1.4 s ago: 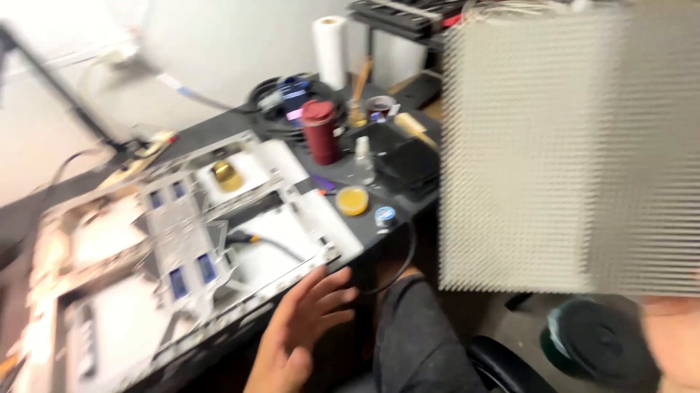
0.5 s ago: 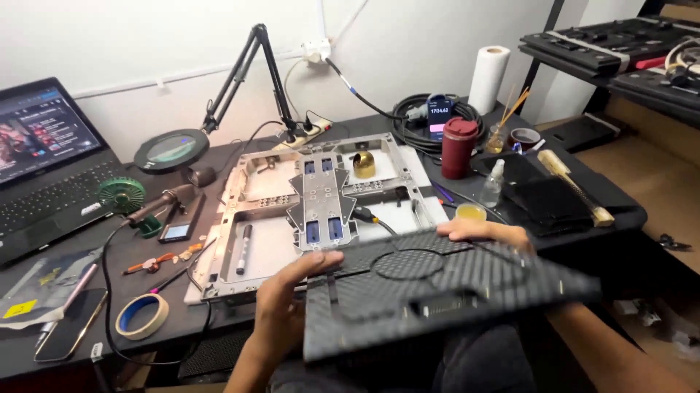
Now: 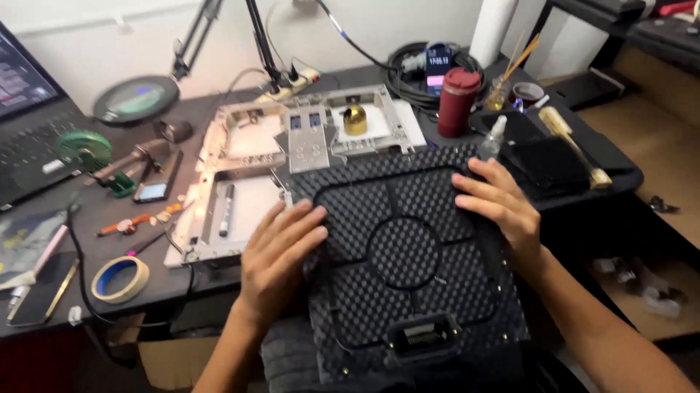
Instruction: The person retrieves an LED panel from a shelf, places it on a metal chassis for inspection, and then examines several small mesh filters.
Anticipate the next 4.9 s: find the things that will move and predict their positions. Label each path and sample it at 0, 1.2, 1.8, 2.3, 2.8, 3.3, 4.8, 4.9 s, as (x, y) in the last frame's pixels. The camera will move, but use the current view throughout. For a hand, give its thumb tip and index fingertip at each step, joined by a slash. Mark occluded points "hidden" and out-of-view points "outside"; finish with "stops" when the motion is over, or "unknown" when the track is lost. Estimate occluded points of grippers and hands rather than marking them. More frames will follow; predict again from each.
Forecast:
square LED panel: (407, 262) (420, 168) (384, 162) (378, 173) (374, 175) (374, 177) (381, 173) (383, 172)
left hand: (306, 243)/(329, 232) (421, 289)/(416, 255) (337, 227)/(320, 182) (341, 230)/(334, 198) (341, 233)/(334, 203) (339, 235)/(333, 203) (352, 234)/(339, 203) (358, 204)/(345, 176)
right hand: (471, 213)/(453, 202) (472, 166)/(466, 156) (419, 141)/(420, 133) (410, 153)/(430, 141) (409, 156)/(426, 147) (407, 158)/(426, 149) (427, 218)/(447, 174) (427, 218)/(447, 174)

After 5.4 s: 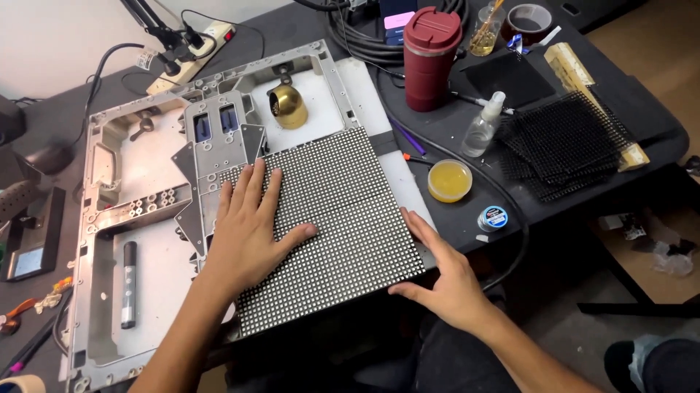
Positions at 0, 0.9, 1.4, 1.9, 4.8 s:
silver metal chassis: (224, 191) (224, 191) (210, 189) (201, 179) (226, 181)
right hand: (390, 292)/(413, 213) (315, 355)/(288, 333) (301, 348)/(278, 333) (275, 307)/(268, 307) (295, 265)/(275, 255)

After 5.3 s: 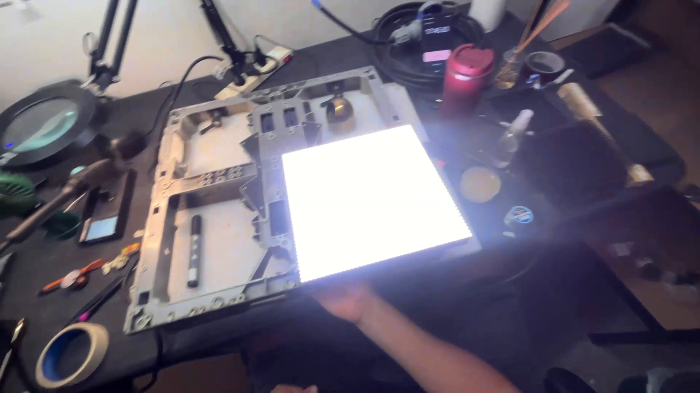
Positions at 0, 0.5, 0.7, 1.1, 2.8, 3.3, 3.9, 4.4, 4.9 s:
black square mesh filter: (580, 156) (580, 156) (580, 156) (580, 156) (580, 156) (592, 161) (647, 183) (551, 254) (542, 260)
right hand: (333, 258)/(309, 253) (325, 261)/(303, 261) (342, 255)/(325, 253) (344, 254)/(328, 250) (617, 205)/(619, 200) (614, 190)/(618, 173) outside (624, 242)/(626, 230) (606, 245)/(608, 232)

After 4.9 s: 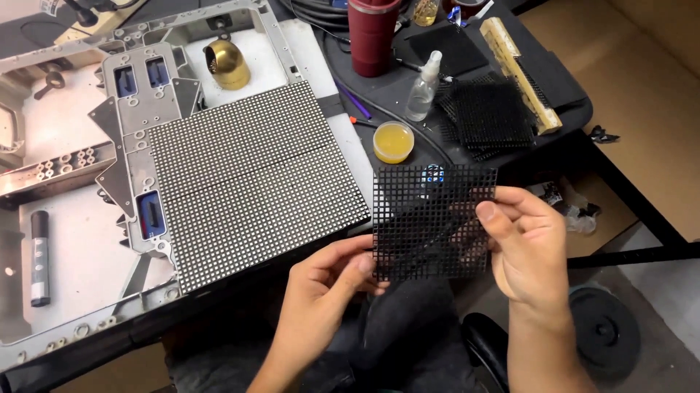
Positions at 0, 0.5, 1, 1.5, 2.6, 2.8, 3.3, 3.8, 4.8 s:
black square mesh filter: (433, 223) (426, 228) (424, 231) (425, 236) (425, 243) (423, 235) (443, 250) (445, 246) (395, 288)
left hand: (367, 260)/(378, 240) (381, 275)/(377, 257) (377, 274)/(379, 257) (369, 270)/(371, 261) (364, 298)/(350, 281) (359, 290)/(347, 262) (351, 296)/(350, 267) (345, 292)/(344, 265) (289, 328)/(322, 243)
right hand: (484, 207)/(488, 191) (484, 212)/(482, 196) (483, 220)/(481, 201) (468, 242)/(476, 213) (469, 256)/(465, 243) (470, 260)/(466, 251) (494, 273)/(478, 259) (476, 281)/(480, 237) (420, 293)/(408, 270)

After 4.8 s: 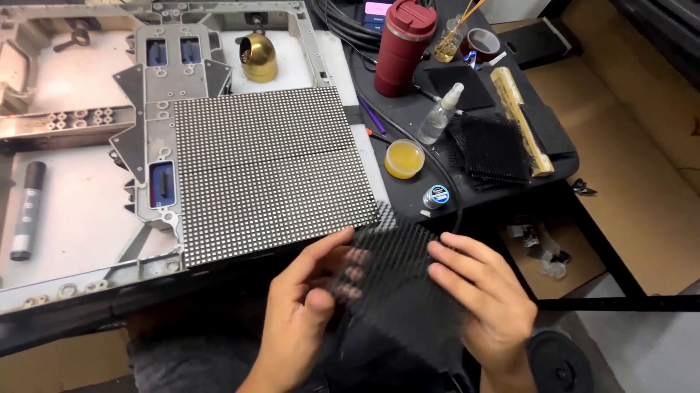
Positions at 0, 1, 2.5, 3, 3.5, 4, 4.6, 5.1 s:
black square mesh filter: (402, 289) (366, 253) (341, 175) (337, 175) (336, 174) (350, 184) (340, 249) (319, 289)
small clear spray bottle: (440, 115) (440, 115) (440, 115) (440, 115) (440, 115) (440, 115) (440, 115) (492, 154)
left hand: (329, 297)/(349, 232) (381, 321)/(352, 220) (345, 218)/(353, 160) (344, 218)/(350, 159) (341, 218)/(348, 159) (352, 233)/(361, 170) (308, 269)/(339, 235) (260, 300)/(334, 288)
right hand: (439, 289)/(428, 267) (410, 266)/(409, 249) (369, 216)/(377, 189) (368, 211)/(371, 194) (367, 212)/(370, 196) (383, 231)/(386, 222) (465, 136)/(486, 117) (493, 148)/(545, 108)

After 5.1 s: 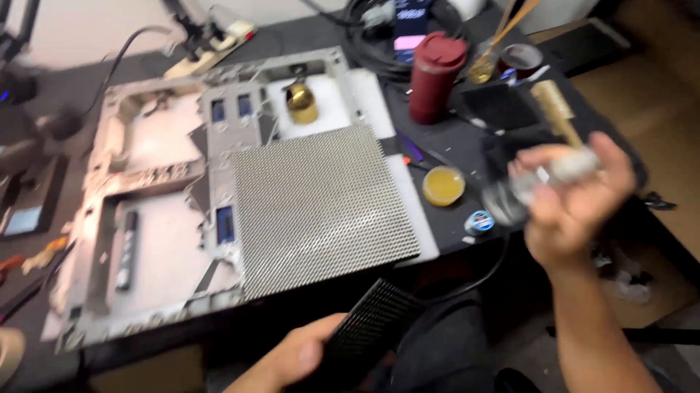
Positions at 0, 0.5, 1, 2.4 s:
black square mesh filter: (366, 333) outside outside outside
small clear spray bottle: (538, 183) (363, 370) (331, 371) (533, 222)
left hand: (315, 347)/(381, 329) (271, 390)/(333, 390) outside outside
right hand: (534, 186)/(586, 146) outside/(324, 362) outside/(281, 370) (524, 219)/(548, 190)

